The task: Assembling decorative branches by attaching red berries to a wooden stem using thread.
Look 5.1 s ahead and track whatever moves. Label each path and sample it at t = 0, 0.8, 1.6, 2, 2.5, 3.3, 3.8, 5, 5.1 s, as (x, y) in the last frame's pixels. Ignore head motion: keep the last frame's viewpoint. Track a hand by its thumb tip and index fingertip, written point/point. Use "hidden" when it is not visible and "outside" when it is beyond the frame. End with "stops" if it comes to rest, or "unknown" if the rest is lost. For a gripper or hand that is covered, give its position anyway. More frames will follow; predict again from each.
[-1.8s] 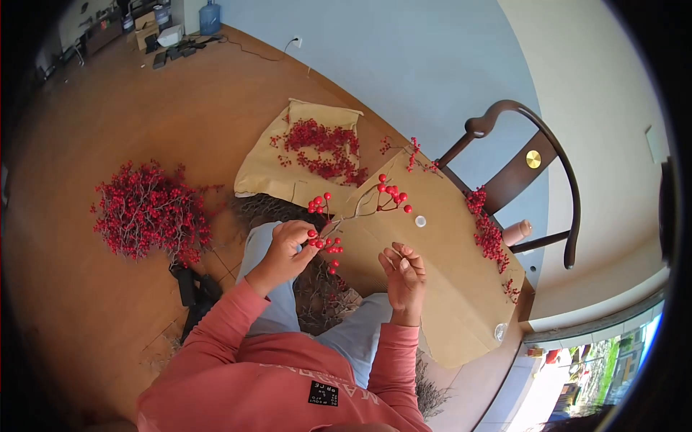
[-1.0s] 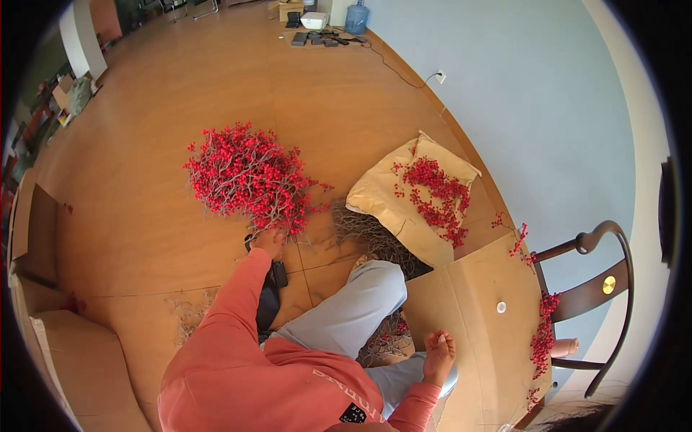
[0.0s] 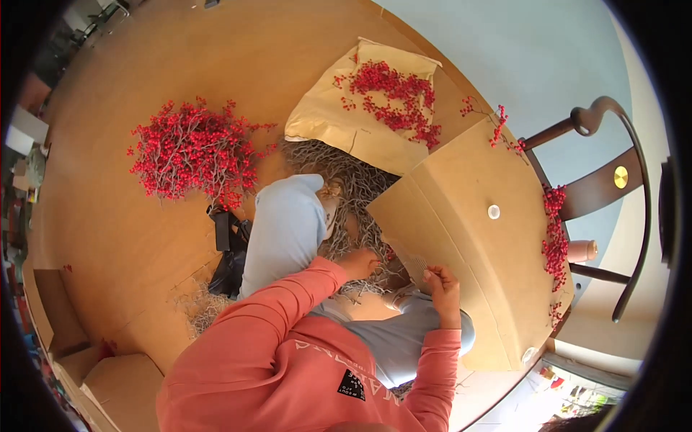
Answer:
long twisted wooden stem: hidden hidden (328, 248) (326, 239) (340, 247) (346, 232) (316, 223) (373, 272) (370, 273)
small red berry sprig: (389, 255) (389, 255) (368, 268) (363, 273) (370, 269) (515, 269) (523, 259) (531, 259) (531, 259)
left hand: (380, 267)/(378, 269) (341, 251)/(342, 251) (341, 252)/(345, 249) (344, 259)/(348, 256) (355, 268)/(360, 260) (339, 254)/(340, 247) (322, 236)/(332, 231) (365, 264)/(380, 259) (344, 258)/(359, 251)
right hand: (429, 276)/(427, 271) (432, 290)/(434, 278) (364, 272)/(365, 272) (362, 272)/(358, 275) (375, 277)/(376, 272) (512, 274)/(512, 272) (525, 266)/(529, 258) (380, 293)/(374, 281) (376, 285)/(369, 279)

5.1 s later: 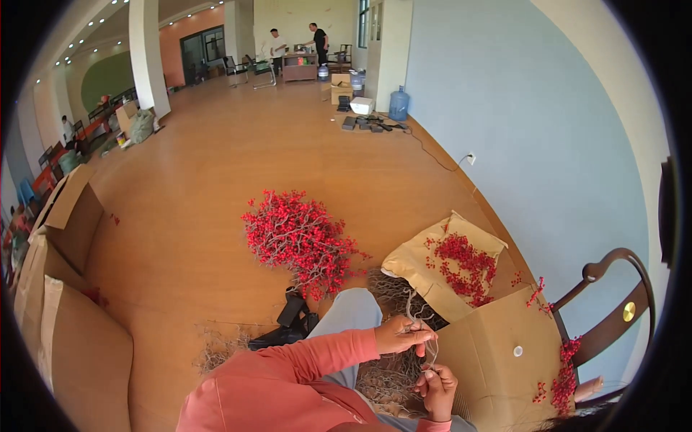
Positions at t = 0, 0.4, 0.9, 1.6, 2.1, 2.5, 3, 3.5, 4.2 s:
long twisted wooden stem: (432, 356) (456, 299) (439, 289) (440, 287) (457, 297) (470, 304) (519, 371) (516, 397) (524, 383)
forked bare twig: (410, 305) hidden hidden hidden hidden (390, 307) (437, 333) (470, 363) (469, 365)
left hand: (426, 335)/(434, 337) (395, 330)/(407, 324) (392, 341)/(399, 336) (400, 339)/(406, 327) (401, 341)/(406, 336) (397, 343)/(407, 329) (435, 366)/(443, 365) (447, 392)/(450, 397) (449, 394)/(452, 401)
right hand: (429, 371)/(425, 366) (433, 334)/(430, 322) (429, 313)/(423, 305) (434, 316)/(423, 313) (452, 306)/(434, 307) (446, 316)/(446, 312) (477, 374)/(478, 368) (497, 395)/(497, 389) (482, 397)/(487, 388)

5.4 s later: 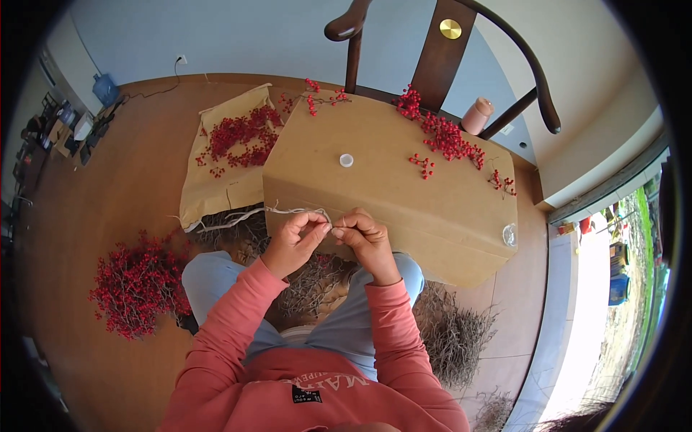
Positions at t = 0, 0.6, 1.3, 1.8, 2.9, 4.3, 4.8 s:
long twisted wooden stem: (276, 211) (326, 149) (339, 130) (466, 135) (374, 137) (374, 130) (379, 133)
small red berry sprig: (422, 165) (422, 165) (422, 165) (422, 165) (403, 159) (405, 145) (409, 148)
left hand: (325, 232)/(327, 217) (340, 171)/(338, 155) (347, 183)/(346, 164) (358, 177)/(359, 156) (400, 177)/(402, 174) (399, 164)/(406, 161) (402, 166)/(408, 164)
right hand: (337, 231)/(338, 230) (367, 173)/(365, 174) (374, 170)/(373, 168) (450, 175)/(451, 169) (419, 180)/(418, 180) (412, 176)/(413, 175) unknown

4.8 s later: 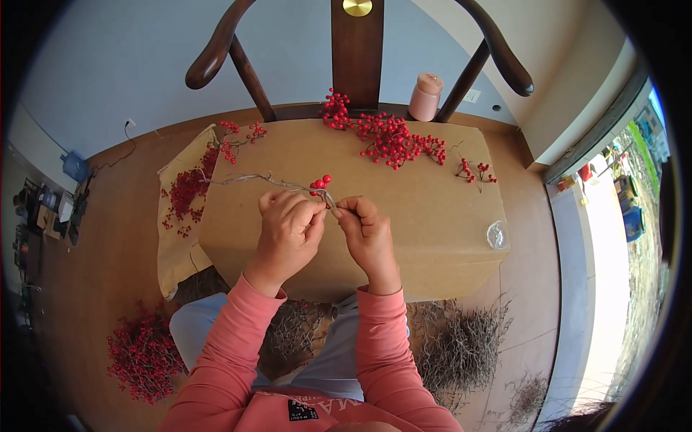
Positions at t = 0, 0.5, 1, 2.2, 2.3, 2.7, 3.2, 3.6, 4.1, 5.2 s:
long twisted wooden stem: (276, 181) (277, 180) (278, 180) (281, 159) (276, 165) (278, 158) (272, 153) (261, 167) (260, 172) (263, 188)
small red berry sprig: (320, 186) (320, 184) (319, 182) (321, 181) (320, 182) (323, 179) (310, 180) (308, 177) (305, 186) (311, 187)

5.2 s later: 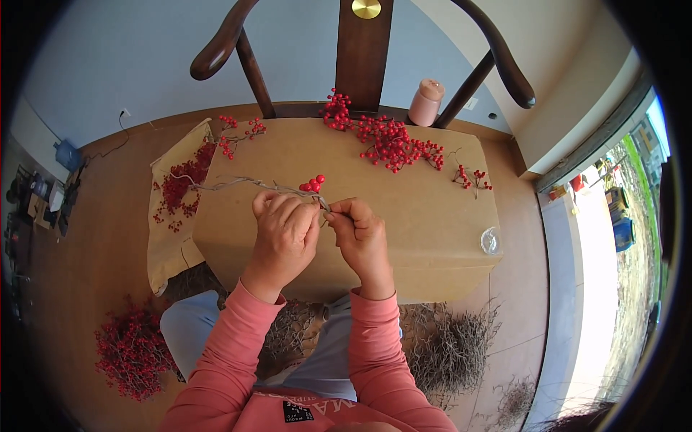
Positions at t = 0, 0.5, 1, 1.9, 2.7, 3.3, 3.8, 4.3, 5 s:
long twisted wooden stem: (265, 185) (263, 183) (263, 181) (253, 185) (252, 168) (315, 151) (320, 152) (316, 154) (298, 151)
small red berry sprig: (314, 186) (312, 184) (315, 183) (313, 186) (307, 175) (335, 172) (337, 164) (328, 157) (312, 164)
small white thread spool: (271, 221) (271, 221) (271, 221) (271, 221) (271, 221) (271, 221) (277, 220) (267, 229) (278, 234)
left hand: (312, 212)/(318, 211) (314, 213)/(319, 210) (316, 213)/(321, 209) (314, 216)/(317, 214) (302, 207)/(306, 201) (262, 210)/(253, 184) (281, 227)/(273, 208) (273, 239)/(266, 221) (281, 245)/(272, 222)
right hand: (331, 218)/(332, 215) (332, 217)/(332, 215) (332, 215)/(332, 213) (329, 216)/(327, 213) (332, 206)/(327, 197) (320, 230)/(316, 225) (321, 220)/(320, 216) (320, 219)/(322, 208) (316, 224)/(316, 216)

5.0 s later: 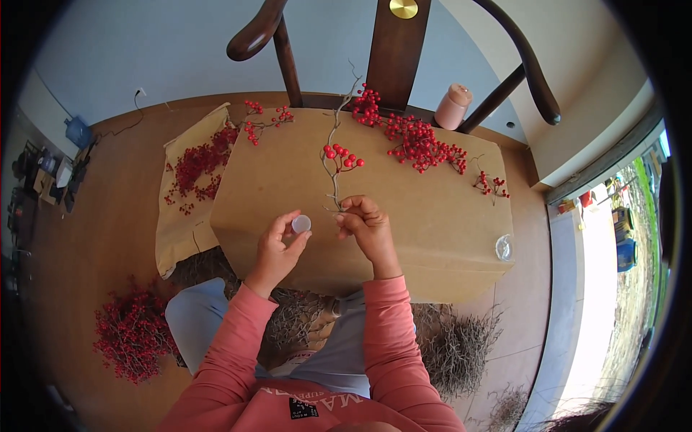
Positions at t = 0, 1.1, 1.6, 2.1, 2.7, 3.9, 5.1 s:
long twisted wooden stem: (330, 143) (297, 160) (364, 153) (302, 151) (317, 150) (455, 167) (478, 185)
small red berry sprig: (343, 158) (308, 172) (374, 156) (313, 173) (328, 167) (471, 175) (493, 190)
small white thread spool: (301, 225) (310, 223) (302, 211) (308, 212) (310, 212) hidden hidden
bunch of red berry sprigs: (367, 106) (367, 106) (367, 106) (367, 106) (367, 106) (362, 101) (353, 159)
left hand: (303, 236)/(296, 212) (315, 235)/(309, 211) (303, 220)/(296, 197) (305, 225)/(300, 192) (310, 226)/(305, 190) (378, 123)/(376, 106) (339, 167)/(348, 150)
right hand: (342, 217)/(343, 209) (328, 225)/(328, 220) (355, 208)/(356, 200) (338, 217)/(335, 209) (334, 219)/(330, 211) (426, 201)/(429, 193) (451, 218)/(455, 213)

